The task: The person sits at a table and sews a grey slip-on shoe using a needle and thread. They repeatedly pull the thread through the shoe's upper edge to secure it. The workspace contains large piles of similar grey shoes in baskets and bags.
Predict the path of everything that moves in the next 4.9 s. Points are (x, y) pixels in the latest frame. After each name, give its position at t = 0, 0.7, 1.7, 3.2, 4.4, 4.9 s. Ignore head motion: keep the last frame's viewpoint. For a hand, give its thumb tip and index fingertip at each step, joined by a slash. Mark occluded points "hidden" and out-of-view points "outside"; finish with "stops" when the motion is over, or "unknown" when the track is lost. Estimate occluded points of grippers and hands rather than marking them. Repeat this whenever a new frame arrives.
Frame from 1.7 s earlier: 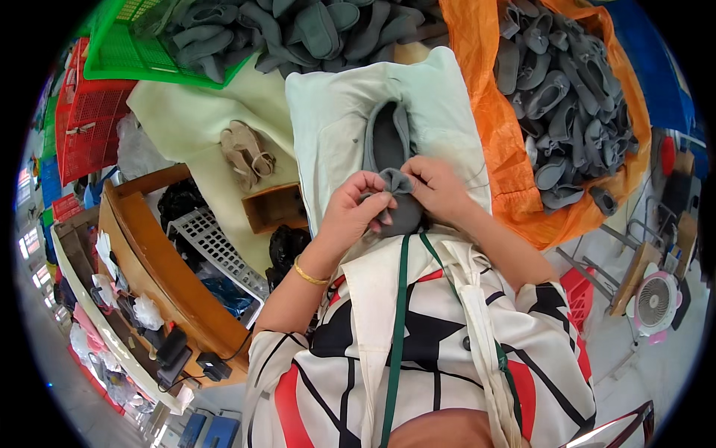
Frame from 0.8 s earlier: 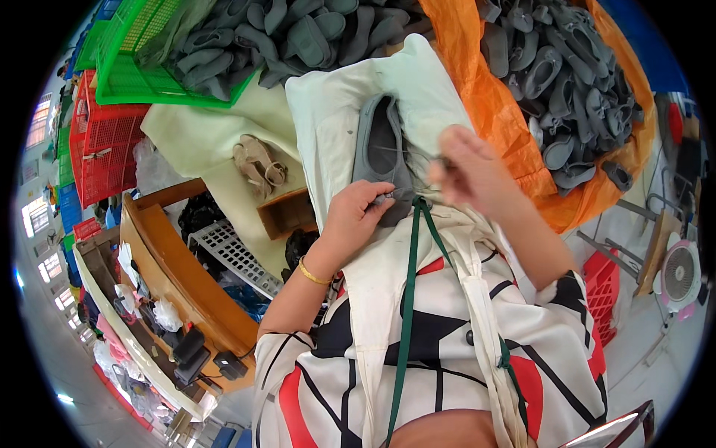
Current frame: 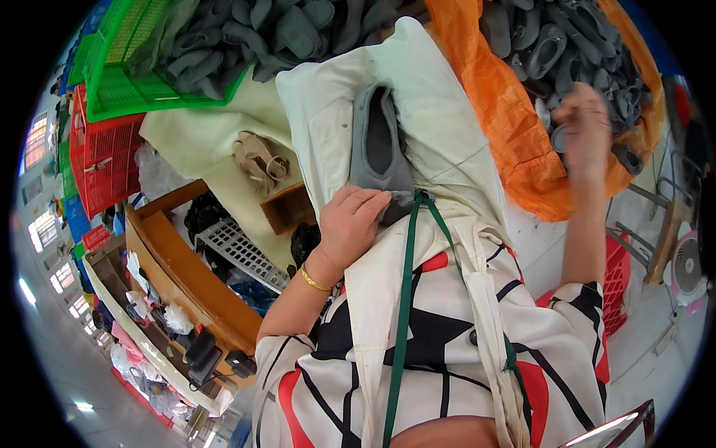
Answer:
sewing needle with grey thread: (555, 114) (395, 189) (391, 191) (430, 108) (390, 191) (390, 191)
left hand: (376, 208)/(387, 196) (379, 210)/(388, 198) (380, 208)/(386, 198) (381, 203)/(378, 193) (375, 202)/(373, 193) (371, 204)/(372, 195)
right hand: (583, 96)/(573, 87) (409, 187)/(403, 183) (404, 187)/(401, 187) (430, 79)/(430, 90) (406, 196)/(400, 192) (402, 203)/(400, 195)

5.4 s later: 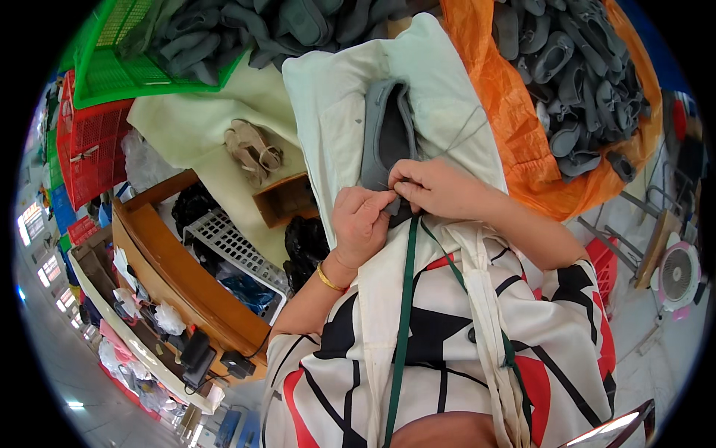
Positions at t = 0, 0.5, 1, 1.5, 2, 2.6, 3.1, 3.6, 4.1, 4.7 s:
grey slip-on shoe with bow: (388, 143) (387, 155) (396, 150) (388, 148) (387, 149) (392, 149) (310, 167) (344, 159) stops
sewing needle with grey thread: (393, 186) (378, 139) (614, 70) (398, 167) (394, 140) (398, 140) (385, 118) (372, 98) (341, 130) hidden
left hand: (385, 206)/(392, 196) (382, 207)/(391, 194) (386, 203)/(394, 188) (385, 201)/(386, 188) (385, 197)/(386, 186) (395, 211)/(375, 211) (261, 133)/(270, 114) (319, 128)/(306, 126) (332, 145)/(321, 136) (329, 138)/(326, 138)
right hand: (400, 186)/(402, 184) (379, 120)/(385, 129) (628, 53)/(623, 39) (417, 185)/(413, 179) (408, 159)/(412, 157) (401, 138)/(410, 138) (493, 97)/(499, 100) (377, 108)/(376, 94) (348, 138)/(345, 125) (357, 153)/(371, 145)

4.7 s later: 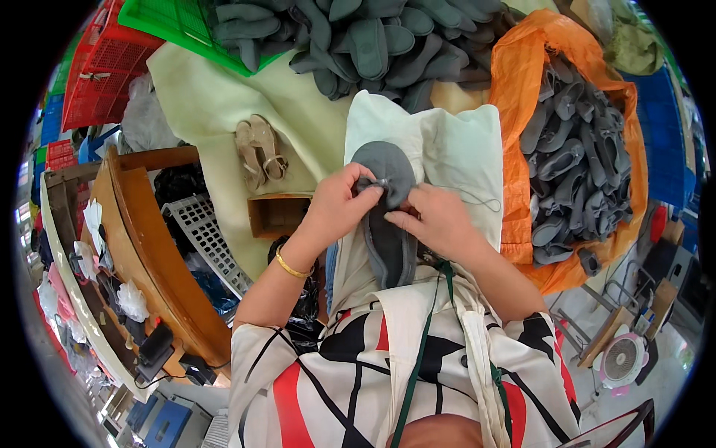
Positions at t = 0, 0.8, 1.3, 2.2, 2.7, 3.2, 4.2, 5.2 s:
sewing needle with grey thread: hidden hidden (428, 226) (416, 210) (392, 189) (392, 189) (389, 183) (385, 165)
left hand: (377, 190)/(371, 186) (366, 161)/(356, 172) (371, 168)/(358, 175) (389, 173)/(374, 171) (383, 174)/(376, 177) (383, 173)/(375, 177) (380, 171)/(374, 180) (382, 170)/(379, 177)
right hand: (398, 213)/(411, 210) (441, 185)/(437, 209) (451, 209)/(447, 230) (426, 216)/(421, 215) (401, 204)/(398, 206) (399, 197)/(400, 194) (398, 193)/(401, 189) (398, 161)/(400, 166)

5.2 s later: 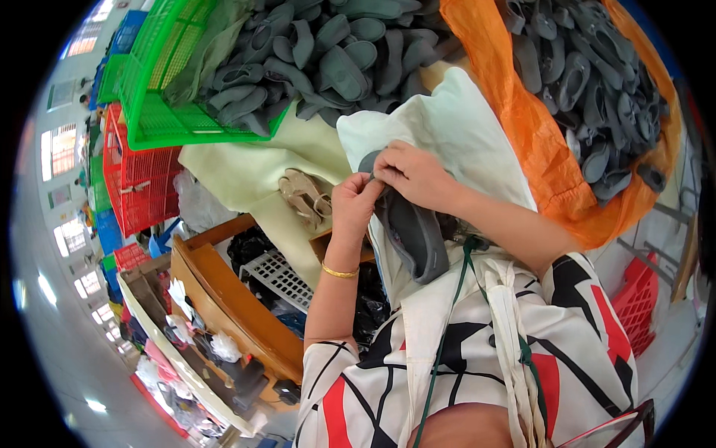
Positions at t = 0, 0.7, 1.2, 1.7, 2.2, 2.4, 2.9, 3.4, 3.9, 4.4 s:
grey slip-on shoe with bow: (407, 222) (408, 215) (409, 216) (407, 215) (401, 219) (410, 236) (432, 248) (426, 257) (439, 238) (438, 238)
sewing needle with grey thread: (374, 172) (600, 87) (408, 159) (395, 140) (426, 155) hidden hidden hidden (539, 209) (457, 199)
left hand: (380, 177)/(382, 183) (383, 177)/(375, 174) (393, 206)/(398, 182) (389, 197)/(372, 169) (386, 192)/(387, 174) (399, 195)/(399, 189) (442, 202)/(440, 199) (449, 214)/(441, 222) (439, 204)/(437, 209) (435, 202)/(433, 211)
right hand: (382, 164)/(388, 168) (614, 86)/(616, 89) (419, 170)/(418, 165) (397, 133)/(403, 145) (419, 150)/(425, 174) (428, 176)/(431, 200) (464, 228)/(458, 246) (456, 251)/(465, 246) (539, 226)/(536, 218) (466, 205)/(465, 201)

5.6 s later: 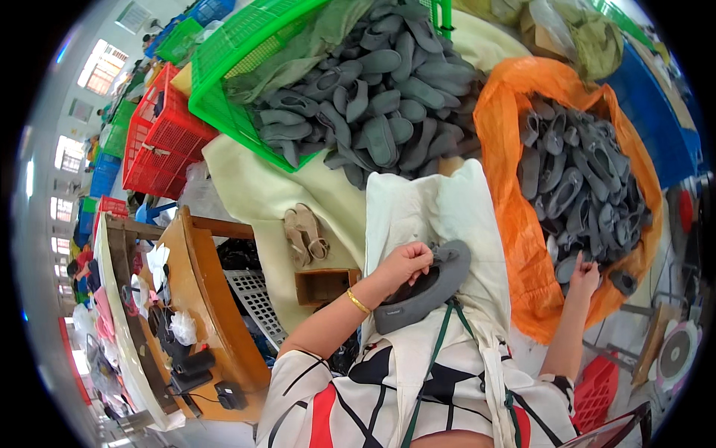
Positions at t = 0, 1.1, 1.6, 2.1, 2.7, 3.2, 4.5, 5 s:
sewing needle with grey thread: (581, 258) (500, 249) (445, 278) (442, 251) (518, 232) (593, 245) (448, 249) hidden
right hand: (595, 263)/(591, 266) (507, 259)/(507, 251) (450, 285)/(455, 281) (452, 261)/(452, 258) (534, 219)/(529, 222) (610, 247)/(607, 255) (455, 271)/(454, 263) (440, 315)/(459, 302)

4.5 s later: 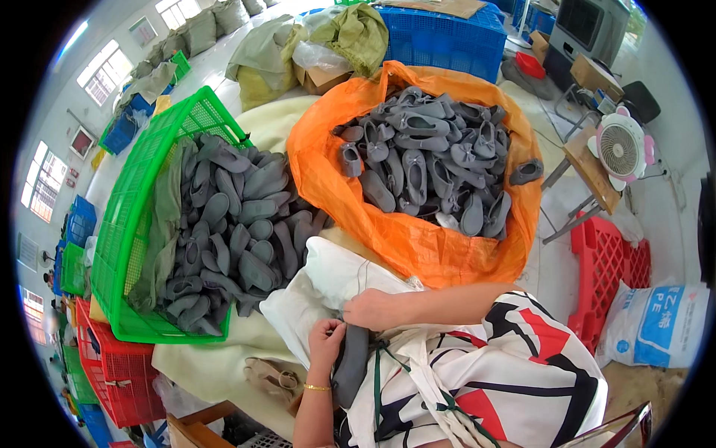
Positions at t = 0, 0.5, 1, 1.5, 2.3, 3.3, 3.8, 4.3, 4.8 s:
grey slip-on shoe with bow: (351, 358) (355, 354) (358, 356) (355, 358) (348, 356) (343, 337) (342, 340) (376, 166) (368, 198)
small scissors on green strap: hidden (376, 348) (361, 316) (342, 322) (349, 340) stops
left hand: (343, 326)/(340, 327) (343, 318)/(342, 319) (345, 318)/(348, 320) (346, 319)/(348, 321) (347, 324)/(345, 323) (358, 351)/(356, 342) (355, 350)/(354, 342) (321, 335)/(318, 328) (326, 335)/(323, 334)
right hand: (361, 321)/(356, 316) (383, 357)/(390, 336) (377, 317)/(379, 310) (356, 320)/(363, 310) (366, 322)/(364, 314) (363, 311)/(372, 309) (361, 323)/(374, 319) (416, 202)/(412, 210) (363, 310)/(362, 308)

